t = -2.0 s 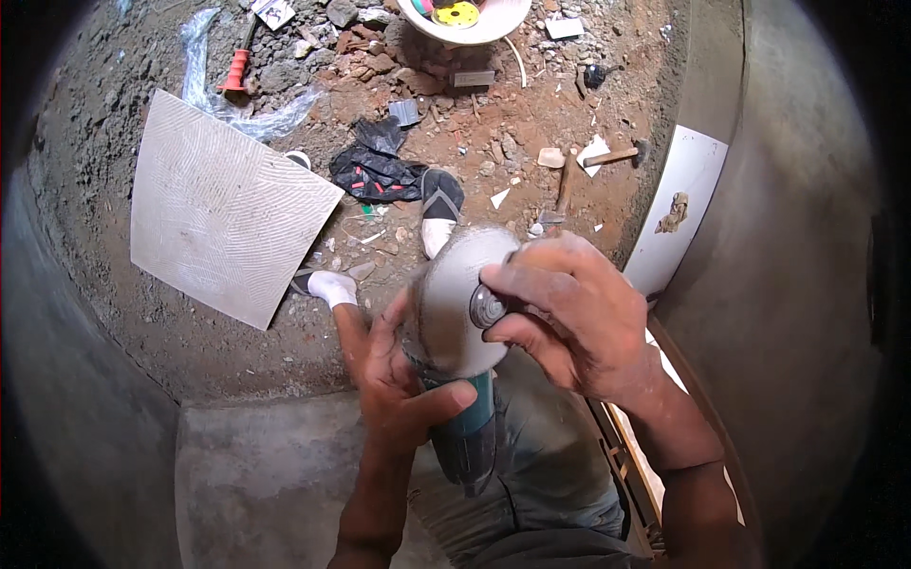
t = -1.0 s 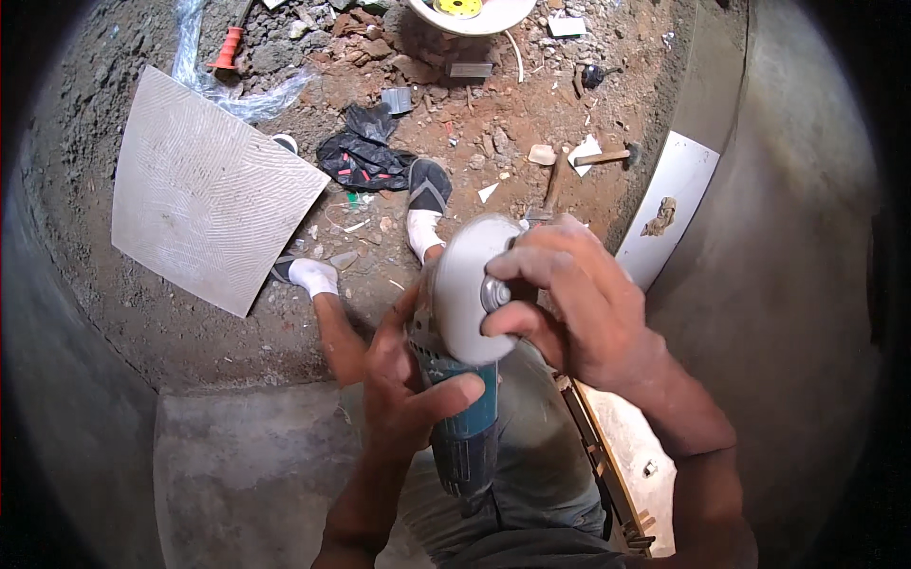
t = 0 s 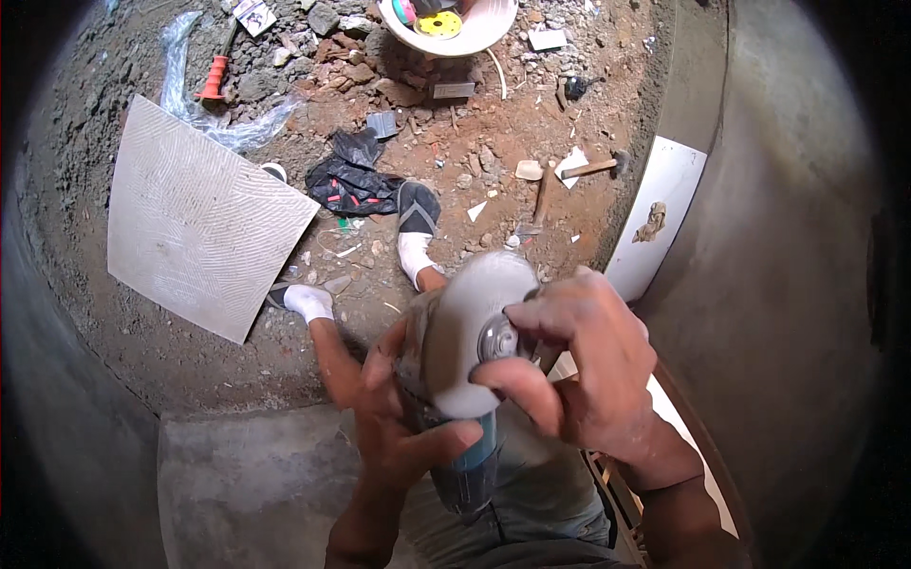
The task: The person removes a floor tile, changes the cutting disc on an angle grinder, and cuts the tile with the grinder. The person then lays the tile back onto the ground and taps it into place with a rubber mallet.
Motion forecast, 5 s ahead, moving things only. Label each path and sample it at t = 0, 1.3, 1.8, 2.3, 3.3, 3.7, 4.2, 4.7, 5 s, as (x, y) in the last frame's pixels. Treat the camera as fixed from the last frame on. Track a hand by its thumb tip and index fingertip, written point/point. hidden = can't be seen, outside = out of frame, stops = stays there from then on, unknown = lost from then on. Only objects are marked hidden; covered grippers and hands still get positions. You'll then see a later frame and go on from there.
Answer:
teal angle grinder: (461, 427) (447, 404) (452, 399) (456, 387) (451, 368) (426, 349) (406, 328) (399, 323) (391, 311)
grey grinding disc: (477, 333) (470, 304) (480, 312) (482, 298) (486, 273) (536, 140) (457, 1) hidden hidden
yellow cutting disc: (438, 24) (438, 24) (438, 24) (438, 24) (438, 24) (438, 24) (438, 24) (460, 22) (447, 161)
silver lock nut: (498, 339) (483, 311) (492, 316) (500, 300) (546, 245) hidden hidden hidden hidden
dark metal inner flange: hidden hidden hidden hidden hidden (432, 253) (401, 270) (391, 260) (386, 233)
left hand: (477, 425)/(423, 307) (467, 392)/(408, 295) (466, 393)/(406, 296) (468, 385)/(396, 294) (471, 355)/(414, 262) (435, 328)/(386, 253) (404, 318)/(371, 279) (396, 306)/(367, 267) (392, 292)/(354, 229)
right hand: (486, 365)/(522, 312) (495, 341)/(501, 288) (491, 303)/(516, 288) (502, 324)/(518, 274) (534, 262)/(534, 232) (570, 122)/(548, 135) (437, 20)/(461, 17) (462, 18)/(474, 19) (470, 160)/(467, 155)

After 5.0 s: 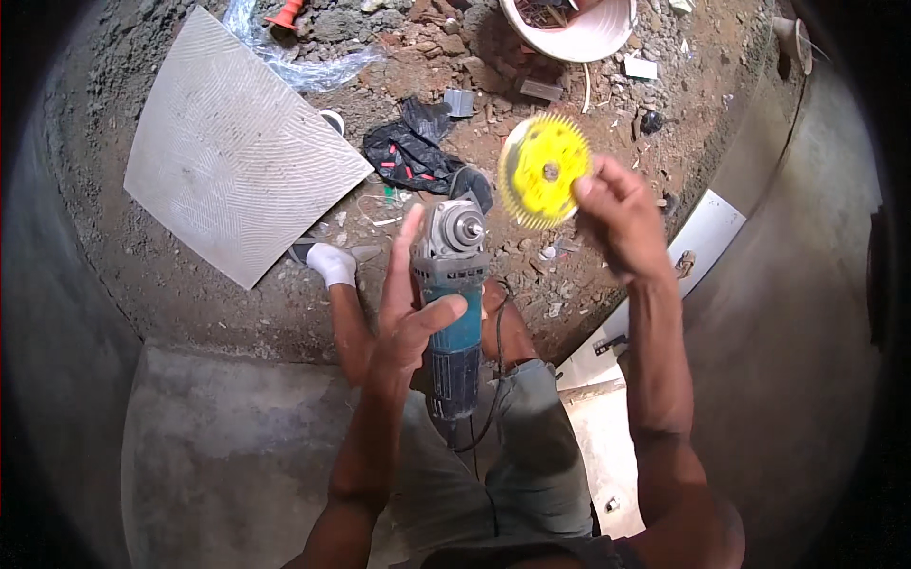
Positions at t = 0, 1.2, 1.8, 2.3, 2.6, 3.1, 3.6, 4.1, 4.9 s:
teal angle grinder: (453, 313) (446, 399) (446, 405) (452, 406) (449, 402) (446, 405) (452, 406) (460, 421) (454, 415)
yellow cutting disc: (547, 171) (467, 258) (464, 271) (468, 270) (464, 270) (453, 263) (474, 270) (578, 252) (499, 321)
dark metal inner flange: (467, 229) (495, 305) (506, 329) (513, 343) (515, 342) (535, 354) (503, 335) (505, 353) hidden
left hand: (467, 297)/(426, 212) (472, 401)/(463, 276) (475, 403)/(461, 292) (483, 401)/(465, 293) (482, 404)/(461, 293) (480, 402)/(452, 294) (486, 408)/(462, 293) (479, 438)/(488, 308) (474, 409)/(484, 298)
right hand: (577, 180)/(570, 172) (512, 340)/(540, 295) (503, 356)/(534, 319) (503, 367)/(537, 326) (501, 357)/(532, 316) (537, 360)/(534, 318) (510, 357)/(530, 310) (602, 272)/(587, 255) (533, 336)/(516, 318)

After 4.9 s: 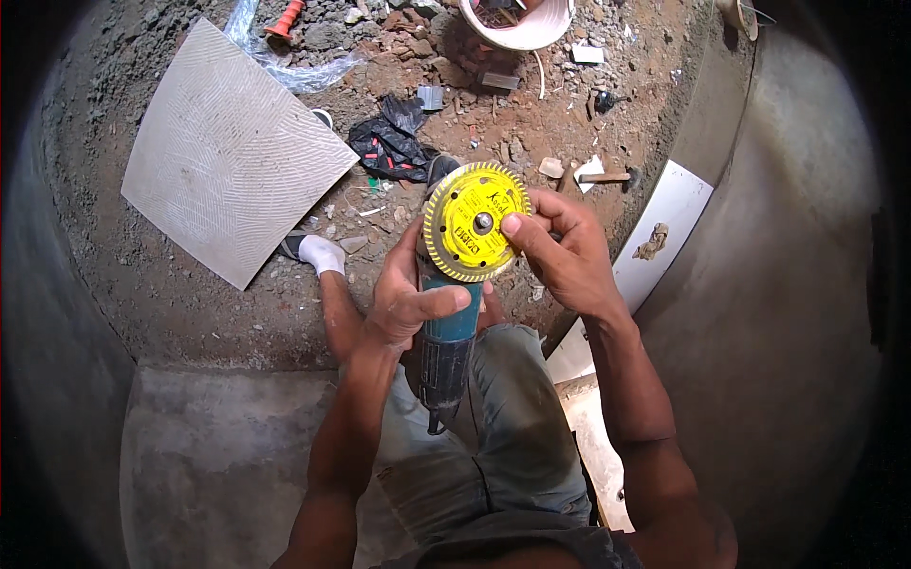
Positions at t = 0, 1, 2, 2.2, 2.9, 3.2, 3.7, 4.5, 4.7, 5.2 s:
teal angle grinder: (450, 319) (450, 320) (419, 310) (416, 309) (415, 318) (416, 319) (411, 325) (418, 413) (414, 371) (400, 365)
yellow cutting disc: (478, 222) (479, 227) (427, 219) (424, 223) (424, 226) (427, 221) (426, 226) (453, 323) (442, 263) (428, 249)
silver lock nut: hidden hidden (564, 240) (557, 237) (503, 229) (453, 231) (437, 234) (552, 317) (459, 284) (426, 268)
left hand: (467, 294)/(465, 218) (471, 298)/(467, 224) (428, 290)/(433, 231) (427, 293)/(435, 228) (426, 293)/(419, 222) (431, 293)/(418, 204) (420, 293)/(413, 196) (418, 371)/(419, 256) (427, 359)/(420, 218) (422, 348)/(412, 209)
right hand: (507, 219)/(492, 217) (508, 220)/(496, 214) (581, 239)/(545, 207) (608, 221)/(531, 214) (514, 252)/(496, 197) (454, 257)/(461, 196) (425, 279)/(453, 214) (498, 353)/(569, 287) (446, 331)/(494, 260) (459, 298)/(461, 241)

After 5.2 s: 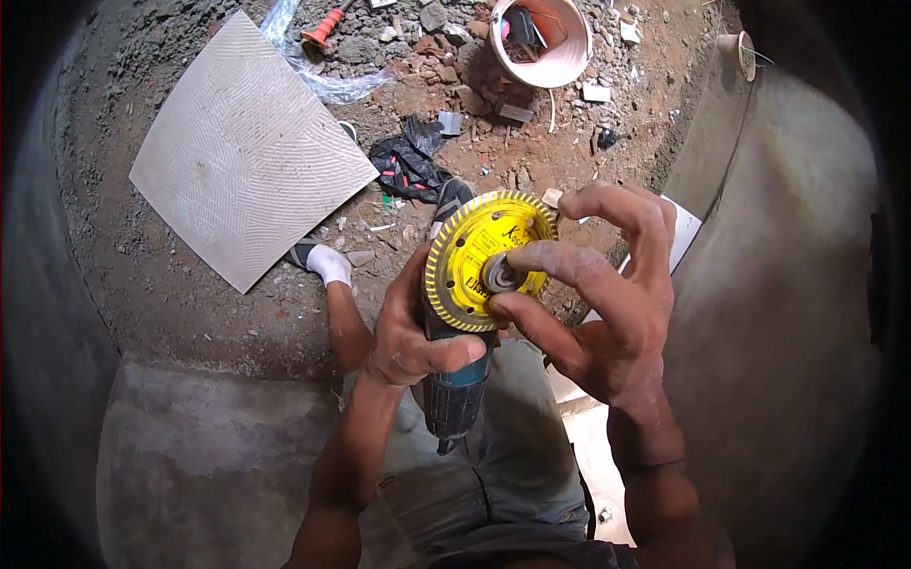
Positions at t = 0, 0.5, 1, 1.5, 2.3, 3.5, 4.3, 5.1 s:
teal angle grinder: (458, 361) (448, 357) (445, 352) (442, 348) (444, 346) (434, 343) stops
yellow cutting disc: (490, 260) (477, 259) (470, 254) (467, 249) (469, 248) (448, 243) stops
silver lock nut: (503, 275) (491, 269) (479, 262) (475, 256) (477, 255) (453, 248) stops
left hand: (484, 344)/(471, 226) (476, 342)/(461, 218) (467, 338)/(454, 227) (464, 330)/(453, 225) (468, 327)/(457, 234) (447, 320)/(446, 233) stops
right hand: (522, 301)/(539, 253) (508, 289)/(520, 238) (489, 286)/(497, 247) (490, 276)/(499, 220) (479, 280)/(495, 200) (475, 257)/(477, 196) (463, 263)/(480, 176) (463, 257)/(487, 173)

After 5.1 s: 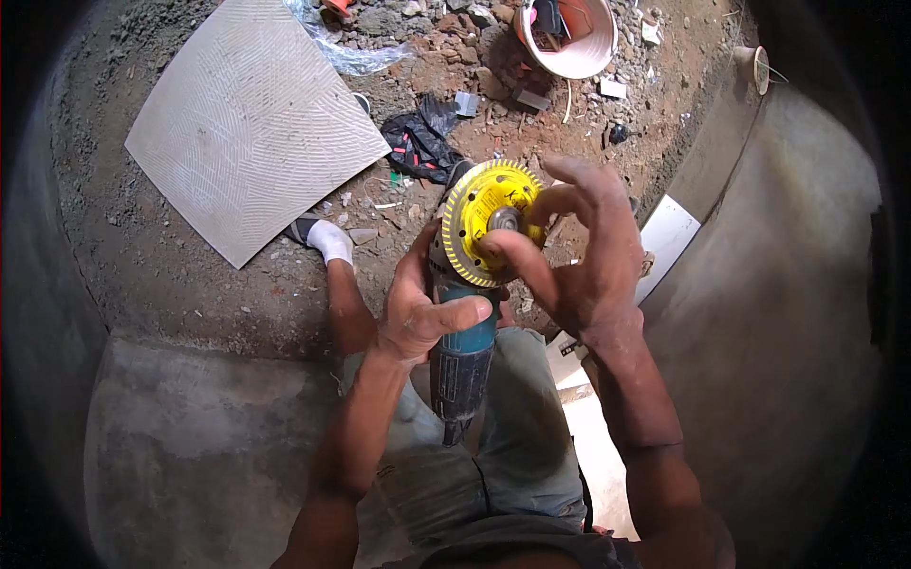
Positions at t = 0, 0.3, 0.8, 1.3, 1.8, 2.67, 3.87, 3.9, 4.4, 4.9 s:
teal angle grinder: (464, 324) (464, 323) (469, 320) (465, 295) (464, 320) (435, 332) (482, 155) (474, 156) stops
yellow cutting disc: (492, 222) (496, 222) (498, 215) (512, 229) (505, 238) (476, 245) (491, 122) (484, 111) (487, 123) (487, 123)
silver lock nut: (505, 223) (507, 225) (512, 213) (515, 226) (517, 237) (477, 246) (489, 123) stops
large square floor tile: (249, 122) (249, 122) (249, 122) (249, 122) (249, 122) (249, 122) (258, 115) (258, 114) (246, 126) (161, 131)
left hand: (491, 302)/(481, 214) (493, 301)/(484, 216) (495, 295)/(449, 203) (502, 285)/(453, 212) (493, 309)/(465, 224) (455, 268)/(445, 242) (240, 258)/(234, 267) (239, 258)/(234, 266) (223, 263)/(229, 254) (120, 336)/(108, 318)
right hand: (510, 240)/(551, 155) (518, 233)/(555, 155) (520, 229)/(524, 189) (511, 194)/(517, 213) (509, 181)/(479, 195) (490, 190)/(480, 203) (483, 129)/(499, 122) (467, 123)/(481, 116) (364, 121)/(377, 96) outside

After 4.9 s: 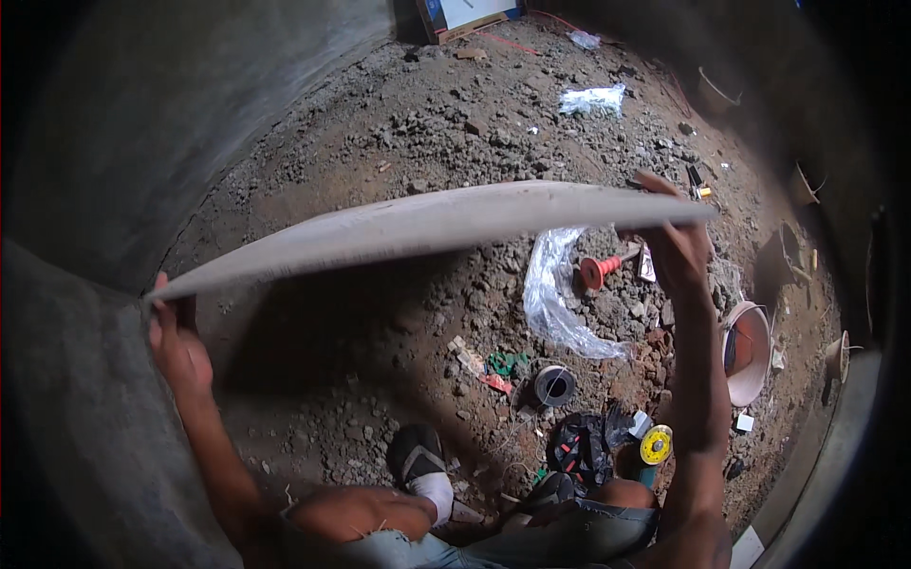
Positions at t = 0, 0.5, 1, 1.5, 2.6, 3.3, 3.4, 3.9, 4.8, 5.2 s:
teal angle grinder: (648, 474) (648, 474) (648, 474) (648, 474) (648, 474) (663, 454) (677, 438) (671, 372) (592, 272) (554, 199)
yellow cutting disc: (656, 445) (656, 445) (656, 445) (656, 445) (656, 445) (685, 423) (704, 396) (667, 291) (596, 214) (557, 159)
silver lock nut: (659, 447) (659, 447) (659, 447) (659, 447) (659, 447) (688, 424) (706, 398) hidden hidden hidden
large square floor tile: (427, 228) (409, 95) (408, 221) (449, 323) (464, 325) stops
chisel with red handle: (605, 267) (605, 267) (605, 267) (605, 267) (658, 275) (668, 281) stops
left hand: (157, 304)/(167, 278) (231, 171)/(234, 166) (216, 186)/(217, 225) (330, 257)/(315, 280) (315, 286)/(304, 291) (606, 500)/(601, 474) (644, 496)/(627, 470) (634, 409)/(627, 407) (528, 311)/(528, 328) (524, 225)/(519, 223)
right hand: (661, 213)/(639, 182) (566, 103)/(570, 96) (590, 170)/(597, 185) (556, 261)/(576, 284) (660, 296)/(666, 294) (641, 465)/(648, 453) (656, 442)/(668, 432) (680, 355)/(646, 350) (558, 316)/(568, 304) (529, 230)/(547, 231)

